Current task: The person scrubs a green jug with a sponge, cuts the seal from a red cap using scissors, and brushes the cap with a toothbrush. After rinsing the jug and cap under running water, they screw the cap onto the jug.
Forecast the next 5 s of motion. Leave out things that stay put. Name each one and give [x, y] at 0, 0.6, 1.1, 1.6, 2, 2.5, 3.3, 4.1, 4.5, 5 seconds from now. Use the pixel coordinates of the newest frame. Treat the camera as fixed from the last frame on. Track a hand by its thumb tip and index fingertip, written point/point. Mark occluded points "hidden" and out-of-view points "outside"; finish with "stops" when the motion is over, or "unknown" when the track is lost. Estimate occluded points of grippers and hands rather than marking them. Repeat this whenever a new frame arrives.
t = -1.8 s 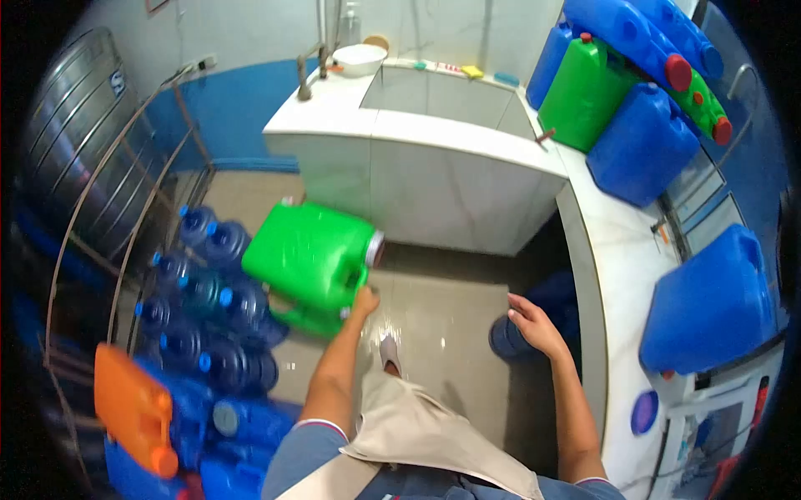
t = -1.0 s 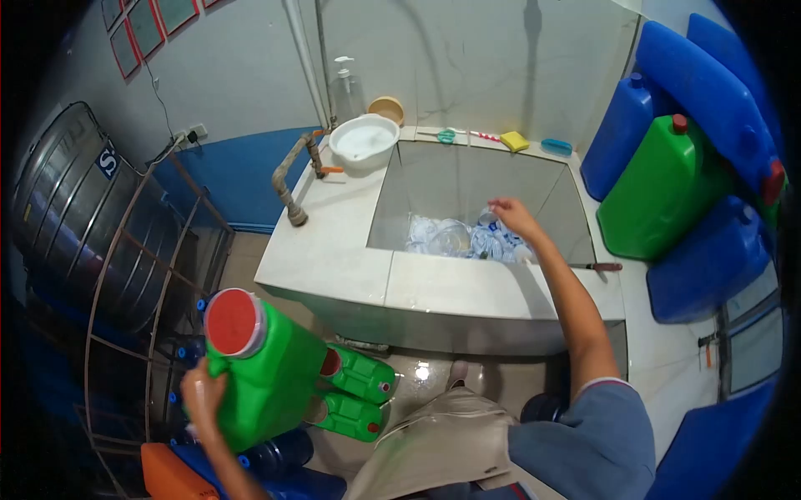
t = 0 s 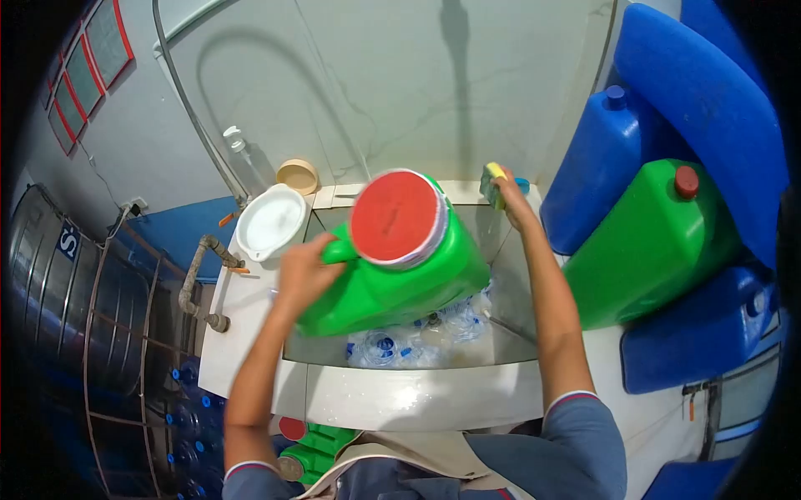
green plastic jug: [394, 278] [407, 302] [407, 307] [390, 297] [368, 290] [374, 294] [375, 295] [431, 269] [449, 275] [433, 283]
yellow sponge: [493, 182] [448, 226] [447, 242] [424, 220] [343, 309] [354, 280] [413, 320] [441, 258] [461, 210] [475, 225]
large red cap: [396, 217] [462, 257] [470, 281] [391, 246] [324, 246] [321, 250] [321, 250] [481, 301] [413, 303] [376, 313]
small red cap: hidden hidden [348, 320] [329, 338] [317, 350] [316, 351] [313, 348] [383, 220] [468, 197] [456, 211]
left hand: [344, 261]/[338, 241] [433, 292]/[419, 280] [431, 305]/[409, 297] [367, 286]/[350, 290] [327, 278]/[324, 296] [322, 282]/[318, 299] [319, 283]/[321, 300] [452, 265]/[440, 251] [451, 257]/[444, 218] [423, 271]/[424, 241]
right hand: [495, 177]/[494, 169] [455, 238]/[454, 222] [447, 249]/[453, 246] [425, 233]/[429, 227] [351, 319]/[348, 312] [363, 285]/[357, 273] [400, 325]/[416, 314] [468, 269]/[456, 280] [464, 215]/[471, 203] [471, 231]/[478, 224]

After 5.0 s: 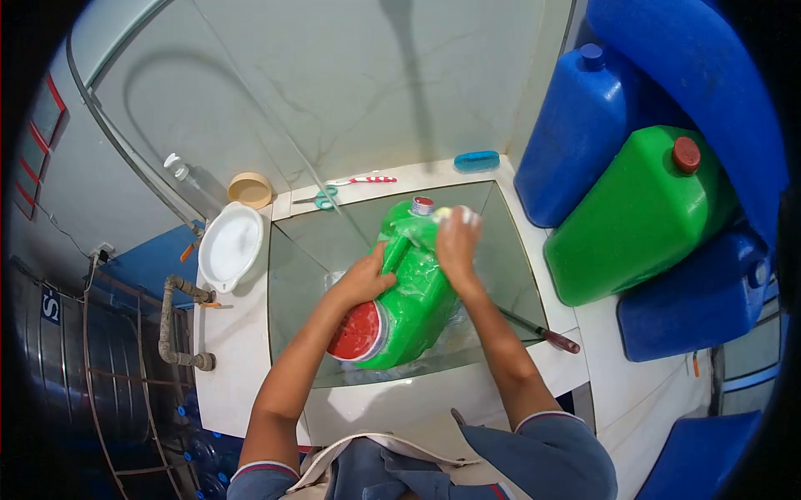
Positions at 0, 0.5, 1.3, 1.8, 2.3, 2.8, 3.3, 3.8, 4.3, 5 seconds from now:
green plastic jug: [411, 287] [391, 305] [361, 300] [354, 307] [350, 307] [345, 317] [349, 301] [366, 293] [369, 295] [352, 303]
yellow sponge: [447, 215] [399, 248] [422, 264] [409, 306] [429, 302] [229, 242] [240, 247] stops
large red cap: [355, 331] [306, 326] [302, 351] [302, 355] [301, 357] [304, 358] [303, 340] [331, 313] [363, 225] [300, 251]
small red cap: [423, 204] [424, 260] [322, 238] [287, 257] [285, 258] [298, 244] [314, 229] hidden hidden [314, 368]
left hand: [397, 277]/[392, 242] [376, 306]/[368, 285] [318, 291]/[314, 283] [293, 290]/[298, 294] [291, 290]/[297, 294] [291, 292]/[294, 296] [308, 273]/[306, 266] [338, 244]/[327, 226] [337, 260]/[328, 261] [313, 294]/[311, 299]
right hand: [443, 222]/[450, 213] [412, 213]/[392, 220] [412, 272]/[415, 267] [398, 311]/[407, 294] [412, 304]/[423, 297] [236, 255]/[223, 241] [319, 208]/[317, 212] [316, 196]/[312, 204] [315, 184]/[313, 193] [325, 192]/[321, 198]

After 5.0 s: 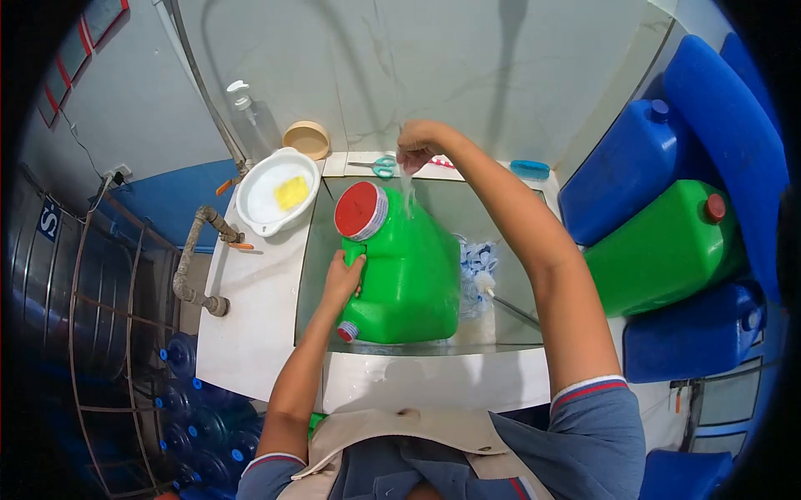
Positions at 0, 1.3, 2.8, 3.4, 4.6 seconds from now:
green plastic jug: [400, 272] [453, 280] [488, 321] [483, 312] [482, 308]
teal-handled scissors: [378, 166] [378, 166] [378, 166] [378, 166] [412, 169]
large red cap: [359, 210] [521, 251] [564, 326] [545, 329] hidden
small red cap: [345, 331] hidden [448, 333] [454, 324] [407, 229]
left hand: [364, 255]/[358, 260] [398, 285]/[395, 274] [430, 344]/[429, 320] [459, 328]/[440, 321] [418, 246]/[414, 243]
right hand: [408, 158]/[399, 163] [443, 251]/[457, 263] [508, 310]/[511, 319] [437, 195]/[437, 203] [426, 177]/[428, 171]

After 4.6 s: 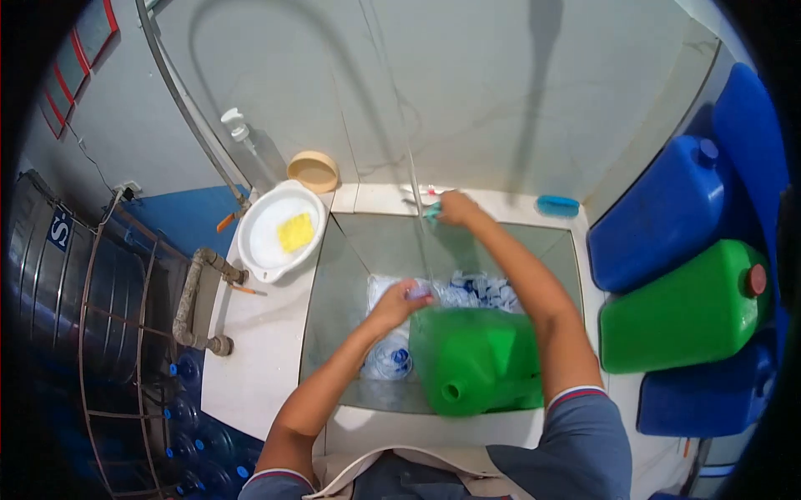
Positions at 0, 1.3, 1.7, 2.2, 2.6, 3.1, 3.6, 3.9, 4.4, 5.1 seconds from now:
green plastic jug: [482, 362] [482, 362] [482, 362] [482, 362] [482, 362] [482, 362] [472, 374] [397, 391] [388, 398] [398, 396]
teal-handled scissors: [428, 209] [387, 359] [363, 387] [380, 361] [367, 316] [498, 284] [573, 358] [503, 385] [388, 300] [423, 358]
large red cap: hidden [579, 421] [579, 421] [579, 421] [579, 421] [579, 421] [546, 415] [447, 448] [427, 447] [419, 433]
small red cap: [418, 291] [369, 380] [354, 398] [357, 400] [368, 408] [302, 353] [262, 367] stops
left hand: [431, 303]/[427, 298] [374, 378]/[370, 362] [370, 400]/[369, 379] [359, 397]/[356, 363] [368, 415]/[372, 366] [302, 348]/[303, 338] [282, 346]/[275, 334] [451, 390]/[453, 368] [436, 414]/[409, 378] [416, 386]/[387, 374]
right hand: [444, 218]/[446, 210] [389, 391]/[405, 375] [386, 408]/[387, 395] [389, 391]/[394, 374] [386, 337]/[393, 320] [506, 300]/[514, 292] [570, 356]/[574, 355] [490, 391]/[490, 381] [380, 314]/[375, 313] [418, 373]/[427, 354]

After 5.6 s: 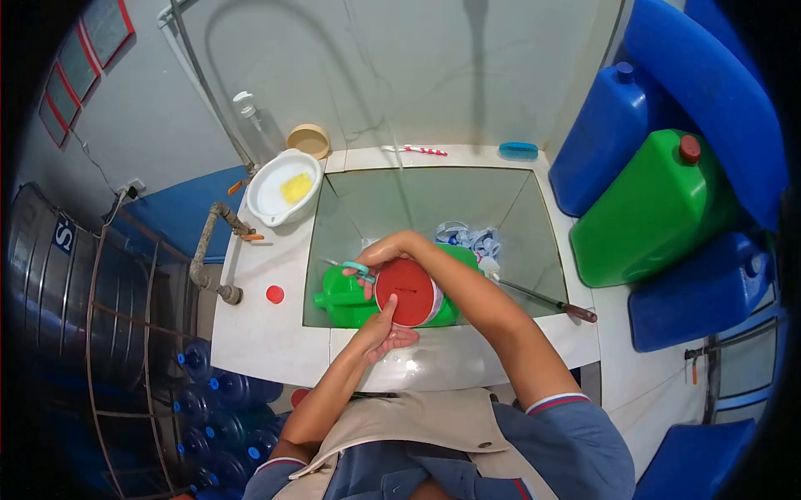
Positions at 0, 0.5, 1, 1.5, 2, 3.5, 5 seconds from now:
yellow sponge: [295, 187] [295, 187] [295, 187] [295, 187] [295, 187] [295, 187] [341, 184]
teal-handled scissors: [350, 267] [380, 175] [393, 237] [381, 246] [375, 214] [400, 155] [404, 156]
large red cap: [405, 292] [343, 242] [368, 224] [353, 222] [373, 233] [355, 197] [348, 206]
left hand: [393, 293]/[411, 319] [336, 238]/[336, 230] [362, 214]/[356, 204] [356, 222]/[344, 208] [375, 226]/[371, 210] [341, 202]/[344, 204] [359, 217]/[354, 195]
right hand: [346, 274]/[363, 286] [368, 186]/[371, 201] [404, 233]/[397, 267] [381, 247]/[387, 276] [396, 216]/[393, 199] [413, 158]/[413, 154] [339, 195]/[334, 186]

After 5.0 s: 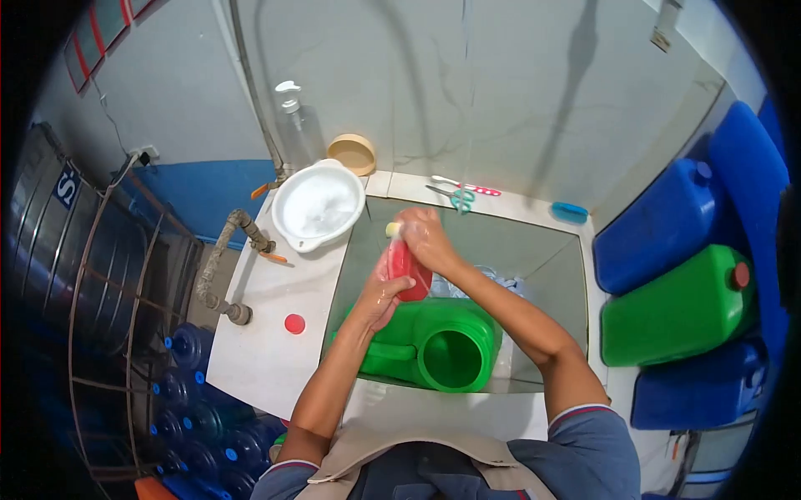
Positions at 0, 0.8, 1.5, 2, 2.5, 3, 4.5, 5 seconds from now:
green plastic jug: [419, 344] [419, 344] [419, 344] [418, 342] [431, 315] [445, 296] [458, 352] [443, 359]
yellow sponge: [394, 229] [395, 235] [396, 252] [452, 320] [459, 271] [484, 243] hidden hidden
large red cap: [408, 269] [436, 261] [383, 264] [322, 302] [278, 322] stops
left hand: [414, 278]/[408, 245] [391, 244]/[412, 237] [359, 240]/[395, 237] [342, 303]/[321, 269] [424, 330]/[412, 302] [438, 277]/[421, 271] [457, 452]/[454, 455] [438, 467]/[435, 468]
right hand: [393, 245]/[388, 232] [406, 247]/[413, 228] [404, 244]/[405, 240] [452, 329]/[454, 327] [465, 287]/[460, 280] [477, 255]/[481, 243] [509, 406]/[508, 397] [467, 315]/[466, 305]

